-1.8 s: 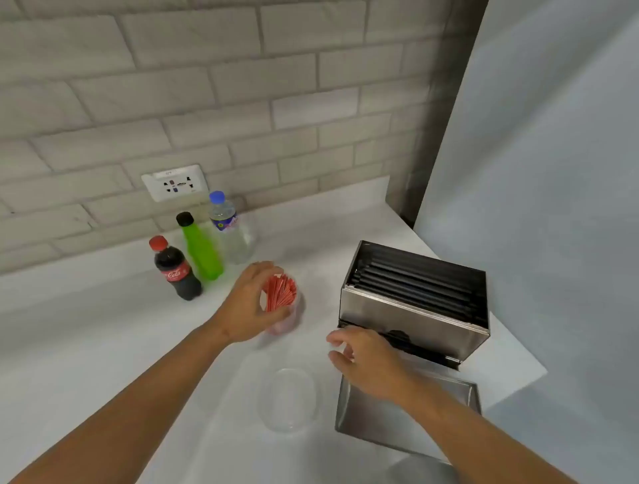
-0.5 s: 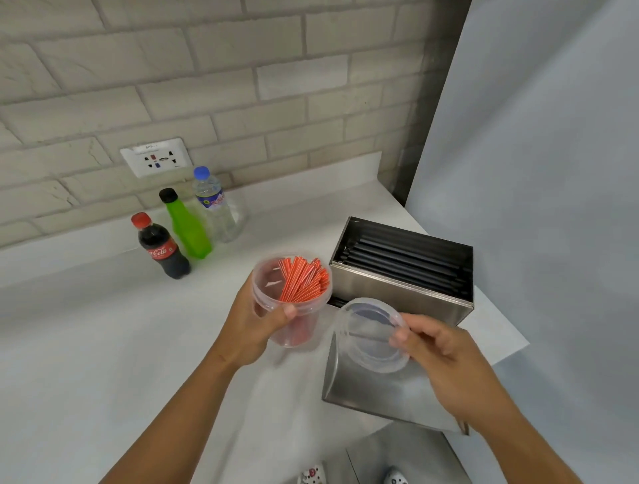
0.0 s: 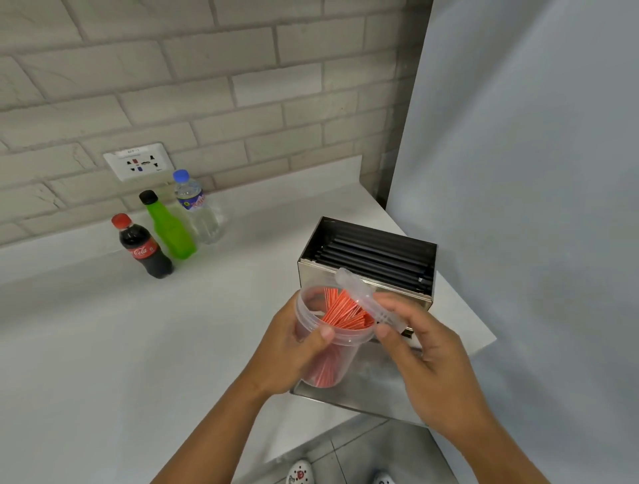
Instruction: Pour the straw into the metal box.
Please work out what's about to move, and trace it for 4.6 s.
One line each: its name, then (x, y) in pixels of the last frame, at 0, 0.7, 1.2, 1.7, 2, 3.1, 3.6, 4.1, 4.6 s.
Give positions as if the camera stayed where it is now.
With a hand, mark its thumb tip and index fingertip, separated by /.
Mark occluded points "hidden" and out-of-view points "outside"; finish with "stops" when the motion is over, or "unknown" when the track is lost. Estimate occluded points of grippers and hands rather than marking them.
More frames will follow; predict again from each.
clear plastic cup with red straws: (330, 336) (361, 348) (353, 337) (348, 334) (353, 330) (345, 289) (339, 294) (333, 296) (333, 290)
round clear plastic lid: (370, 300) (380, 303) (367, 289) (364, 288) (362, 289) (368, 255) (373, 271) (363, 280) (368, 263)
left hand: (335, 317)/(337, 288) (343, 294)/(351, 263) (340, 281)/(341, 258) (322, 270)/(337, 258) (340, 281)/(344, 255) (313, 269)/(337, 278) (305, 268)/(332, 273) (298, 262)/(330, 274) (295, 259)/(315, 261)
right hand: (379, 325)/(370, 298) (393, 328)/(385, 296) (384, 305)/(371, 273) (384, 308)/(375, 277) (376, 305)/(369, 281) (381, 284)/(385, 253) (359, 292)/(367, 228) (348, 297)/(347, 232) (352, 269)/(353, 219)

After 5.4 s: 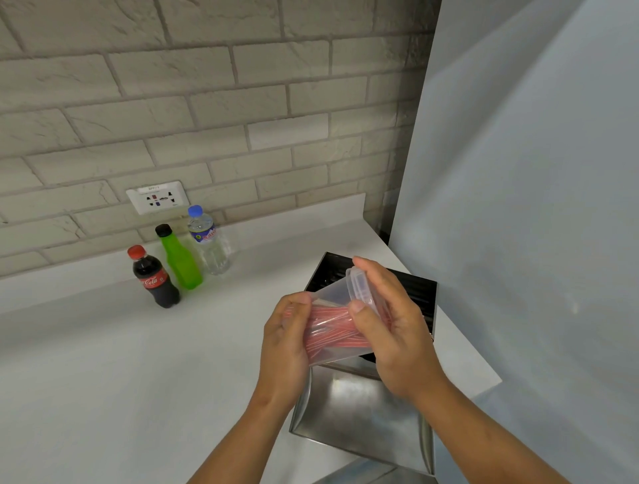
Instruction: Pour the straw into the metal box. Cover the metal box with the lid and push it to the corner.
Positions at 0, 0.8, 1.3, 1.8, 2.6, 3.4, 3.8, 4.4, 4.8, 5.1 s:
clear plastic cup with red straws: (337, 322) (361, 333) (358, 346) (356, 345) (322, 347) (241, 340) (235, 333) stops
round clear plastic lid: (369, 301) (366, 294) (355, 306) (353, 307) (323, 327) (241, 328) (232, 327) stops
left hand: (303, 297)/(322, 299) (317, 304)/(334, 286) (350, 304)/(332, 276) (337, 303)/(329, 277) (305, 328)/(312, 301) (218, 324)/(224, 310) (219, 321)/(217, 302) (303, 364)/(305, 345) (327, 393)/(320, 377) (309, 376)/(315, 373)
right hand: (354, 303)/(351, 260) (374, 314)/(389, 263) (402, 299)/(380, 272) (386, 299)/(376, 274) (349, 311)/(331, 304) (264, 323)/(260, 316) (266, 325)/(268, 317) (401, 368)/(396, 368) (421, 404)/(425, 394) (434, 421)/(439, 429)

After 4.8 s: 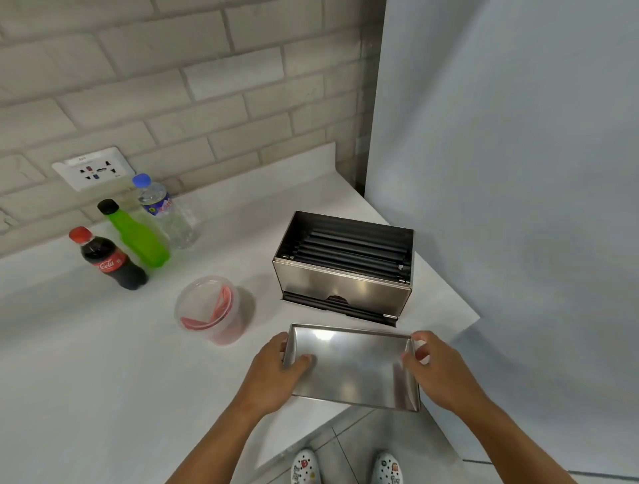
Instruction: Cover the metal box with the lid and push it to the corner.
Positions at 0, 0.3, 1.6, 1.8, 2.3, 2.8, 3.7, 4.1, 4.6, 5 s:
rectangular steel lid: (351, 366) (346, 360) (349, 263) (347, 249) (338, 237) (337, 238) (346, 240) (346, 240) (349, 246) (349, 247)
left hand: (311, 353)/(303, 339) (290, 341)/(295, 337) (283, 237)/(281, 257) (281, 231)/(278, 253) (279, 221)/(276, 244) (285, 221)/(277, 232) (301, 230)/(301, 219) (308, 236)/(303, 218) (312, 245)/(304, 233) (352, 270)/(336, 231)
right hand: (403, 351)/(407, 341) (417, 364)/(421, 371) (425, 243)/(415, 275) (400, 228)/(405, 252) (383, 211)/(387, 242) (375, 211)/(382, 239) (392, 221)/(410, 206) (376, 266)/(405, 217) (382, 287)/(407, 229) (384, 284)/(407, 230)

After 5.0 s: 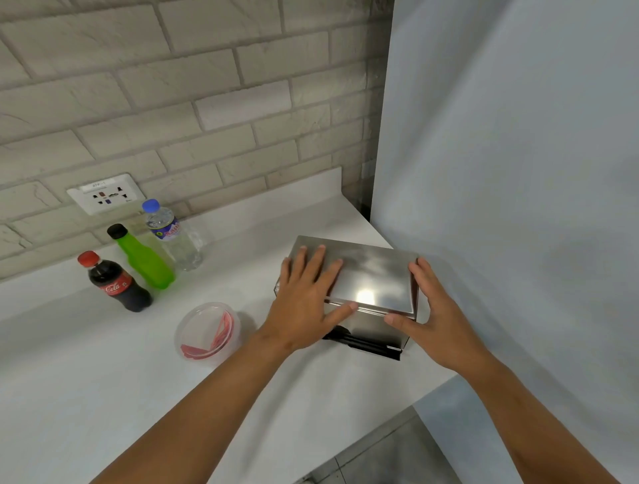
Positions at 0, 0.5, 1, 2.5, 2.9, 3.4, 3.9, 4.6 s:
left hand: (353, 302)/(338, 260) (366, 313)/(367, 276) (372, 313)/(382, 299) (376, 286)/(384, 259) (296, 265)/(302, 246) (280, 274)/(284, 263) (278, 275)/(285, 261) (277, 286)/(277, 268)
right hand: (386, 318)/(410, 261) (396, 324)/(395, 288) (410, 323)/(409, 307) (395, 290)/(404, 258) (358, 281)/(356, 254) (302, 261)/(300, 238) (326, 271)/(330, 261) (360, 294)/(394, 251)

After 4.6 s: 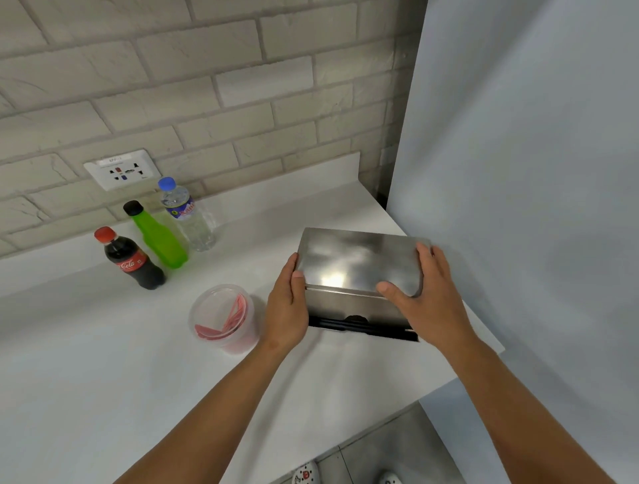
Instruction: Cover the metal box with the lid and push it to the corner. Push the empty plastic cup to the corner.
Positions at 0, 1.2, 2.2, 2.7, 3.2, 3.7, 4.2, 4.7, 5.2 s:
clear plastic cup with red straws: (225, 319) (225, 319) (225, 319) (225, 319) (225, 319) (215, 323) (239, 270) (249, 226) (250, 220)
round clear plastic lid: (219, 311) (219, 311) (219, 311) (219, 311) (219, 311) (217, 311) (240, 259) (251, 214) (251, 208)
rectangular steel lid: (359, 262) (340, 193) (329, 166) stops
steel straw dispenser box: (359, 291) (344, 216) (334, 189) stops
left hand: (295, 272)/(294, 253) (311, 214)/(289, 193) (304, 186)/(281, 173) (280, 213)/(277, 204) (207, 299)/(208, 275) (210, 343)/(203, 295) (239, 283)/(228, 247) (249, 233)/(234, 206) (250, 225)/(235, 200)
right hand: (380, 284)/(417, 242) (364, 203)/(379, 171) (350, 177)/(364, 150) (351, 198)/(369, 164) (269, 317)/(269, 271) (236, 339)/(237, 311) (251, 281)/(255, 265) (259, 233)/(263, 221) (260, 225)/(262, 216)

